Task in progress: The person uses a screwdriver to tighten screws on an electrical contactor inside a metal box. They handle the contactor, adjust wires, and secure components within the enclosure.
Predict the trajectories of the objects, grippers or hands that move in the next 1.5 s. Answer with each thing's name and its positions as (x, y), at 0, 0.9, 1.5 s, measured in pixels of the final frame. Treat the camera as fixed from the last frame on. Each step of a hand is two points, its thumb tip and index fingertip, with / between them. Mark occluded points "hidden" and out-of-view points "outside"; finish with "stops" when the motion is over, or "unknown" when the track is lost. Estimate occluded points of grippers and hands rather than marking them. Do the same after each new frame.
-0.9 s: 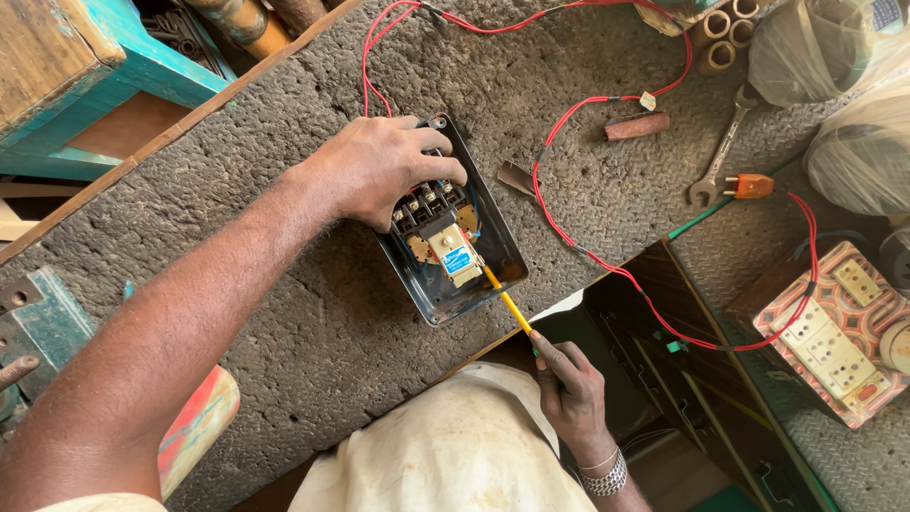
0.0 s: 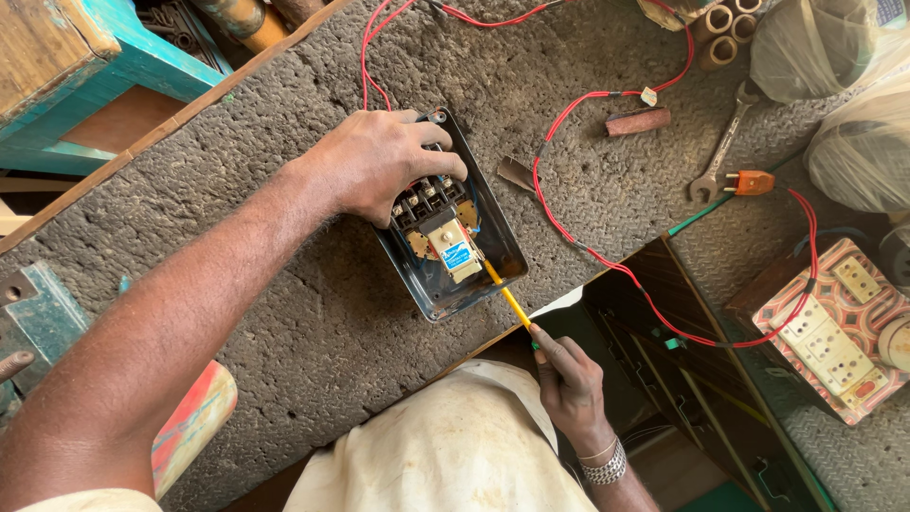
yellow screwdriver with green handle: (518, 311) (522, 315) (541, 330)
right hand: (535, 351)/(532, 325) (547, 349)/(534, 330) (572, 372)/(559, 349)

